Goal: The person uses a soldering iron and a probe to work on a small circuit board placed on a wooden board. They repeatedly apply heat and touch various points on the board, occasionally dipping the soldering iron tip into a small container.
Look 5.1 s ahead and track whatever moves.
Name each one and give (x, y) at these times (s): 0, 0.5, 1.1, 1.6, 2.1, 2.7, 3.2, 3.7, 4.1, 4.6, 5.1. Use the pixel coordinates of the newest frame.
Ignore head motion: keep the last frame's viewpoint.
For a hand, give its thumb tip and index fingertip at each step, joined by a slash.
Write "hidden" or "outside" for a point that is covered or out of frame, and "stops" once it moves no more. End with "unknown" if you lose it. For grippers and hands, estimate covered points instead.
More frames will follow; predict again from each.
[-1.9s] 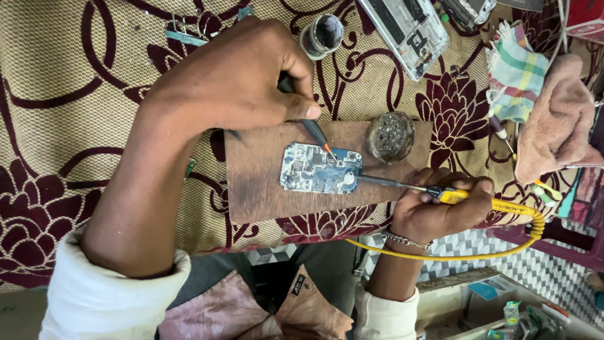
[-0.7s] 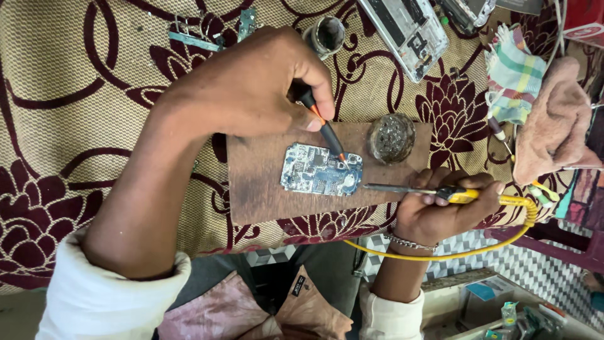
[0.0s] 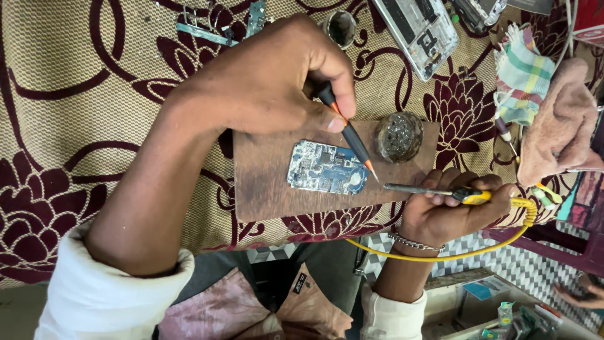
yellow soldering iron: (474, 196) (458, 190) (455, 188) (454, 188) (456, 189) (457, 191) (460, 190) (460, 189) (459, 189) (456, 190) (453, 191)
black and orange screwdriver probe: (343, 124) (324, 102) (321, 101) (321, 100) (321, 100) (320, 100) (319, 100) (320, 100) (319, 100) (318, 101) (314, 101)
left hand: (334, 128)/(347, 114) (315, 102)/(334, 93) (311, 99)/(334, 88) (312, 97)/(334, 86) (310, 97)/(333, 85) (306, 96)/(333, 82) (304, 97)/(335, 83) (304, 99)/(333, 84) (305, 97)/(332, 81) (308, 97)/(331, 85) (312, 93)/(329, 80)
right hand: (516, 197)/(477, 188) (492, 192)/(461, 178) (500, 194)/(460, 177) (506, 198)/(461, 177) (506, 198)/(461, 180) (507, 197)/(460, 181) (502, 199)/(468, 179) (508, 196)/(464, 180) (508, 198)/(463, 181) (507, 203)/(460, 183) (501, 204)/(456, 183)

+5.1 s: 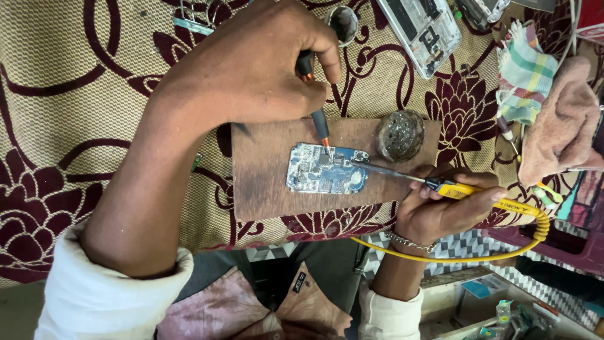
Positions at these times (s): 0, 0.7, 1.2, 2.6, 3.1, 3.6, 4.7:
black and orange screwdriver probe: (314, 99) (319, 93) (320, 94) (321, 94) (321, 95) (324, 95) (331, 92)
left hand: (313, 90)/(330, 78) (310, 88)/(347, 55) (308, 88)/(339, 60) (305, 89)/(337, 62) (304, 91)/(339, 62) (312, 88)/(345, 59) (341, 61)/(342, 61)
right hand: (502, 204)/(456, 182) (504, 203)/(459, 182) (501, 204)/(459, 179) (505, 204)/(461, 183) (502, 208)/(459, 183) (511, 203)/(465, 178) (439, 172)/(506, 195)

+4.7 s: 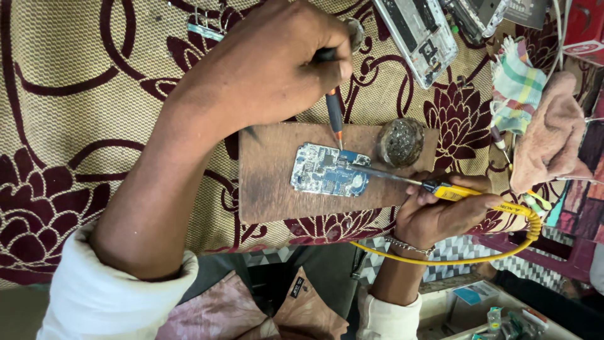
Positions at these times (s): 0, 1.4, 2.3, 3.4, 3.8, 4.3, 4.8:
yellow soldering iron: (450, 192) (379, 172) (380, 113) (379, 106) (383, 108) (381, 107) (375, 102)
black and orange screwdriver probe: (332, 99) outside (215, 7) (193, 15) (188, 29) (197, 24) (191, 9)
left hand: (343, 69)/(344, 70) outside outside (197, 6)/outside outside (200, 5)/(205, 2) outside/(192, 10)
right hand: (434, 179)/(500, 202) (409, 176)/(380, 163) (415, 95)/(381, 94) (393, 92)/(378, 94) (401, 93)/(384, 95) (395, 96)/(383, 98) (390, 90)/(375, 89)

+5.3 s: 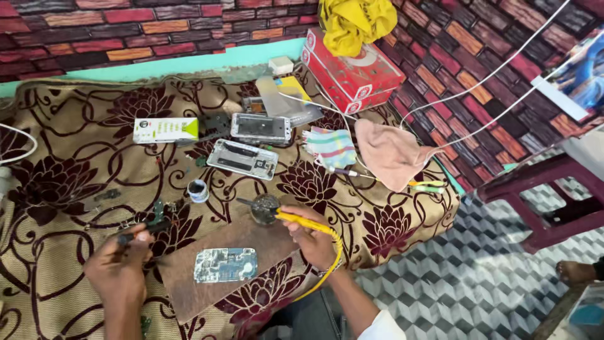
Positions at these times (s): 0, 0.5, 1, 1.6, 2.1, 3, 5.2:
yellow soldering iron: (288, 217) (284, 220) (285, 216) (277, 222) (273, 226) (268, 226) hidden
black and orange screwdriver probe: (142, 232) (145, 231) (146, 239) (145, 240) (152, 238) (153, 236) (175, 194)
pastel plaid cloth: (330, 147) (330, 147) (330, 147) (330, 147) (330, 147) (330, 147) (342, 325)
left hand: (147, 230)/(142, 222) (148, 236)/(142, 223) (152, 248)/(155, 226) (150, 248)/(146, 227) (153, 248)/(151, 228) (154, 245)/(152, 225) unknown
right hand: (289, 223)/(283, 206) (283, 229)/(279, 213) (284, 227)/(280, 210) (276, 232)/(273, 216) (271, 235)/(269, 217) (260, 242)/(260, 223) (353, 307)/(346, 306)

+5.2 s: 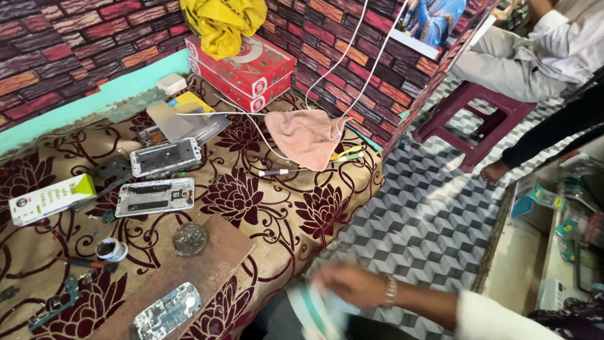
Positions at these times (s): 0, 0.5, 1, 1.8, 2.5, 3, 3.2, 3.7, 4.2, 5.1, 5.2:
yellow soldering iron: hidden hidden outside (255, 212) (241, 225) (238, 227) (237, 229) (246, 229) (246, 226) stops
black and orange screwdriver probe: (87, 263) (87, 263) (87, 263) (87, 263) (87, 263) (87, 263) (90, 273) (90, 323) (103, 321) stops
blue phone circuit board: (167, 313) (167, 313) (167, 313) (187, 302) (179, 304) stops
right hand: (329, 287)/(323, 288) (560, 73)/(578, 50) (286, 339)/outside (264, 202)/(249, 212) (242, 211)/(237, 220) (239, 213)/(235, 223) (239, 216)/(235, 225) (250, 214)/(243, 224) (251, 212)/(245, 221) stops

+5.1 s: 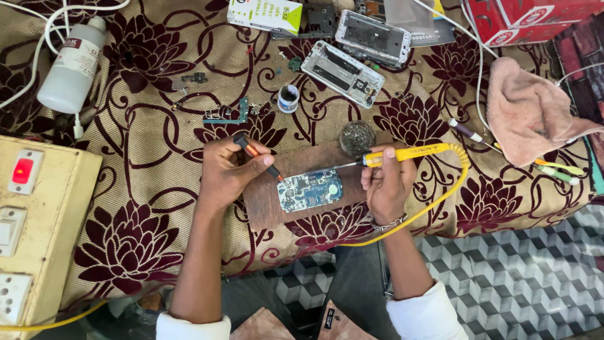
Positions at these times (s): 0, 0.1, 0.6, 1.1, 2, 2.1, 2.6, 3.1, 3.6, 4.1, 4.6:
yellow soldering iron: (376, 159) (377, 160) (379, 161) (382, 164) (383, 162) (383, 161) (389, 164) (385, 163) stops
right hand: (391, 150)/(377, 152) (393, 151)/(378, 153) (398, 152)/(380, 155) (401, 154)/(385, 157) (405, 152)/(387, 155) (405, 152)/(385, 155) (410, 154)/(392, 157) (408, 156)/(389, 155) stops

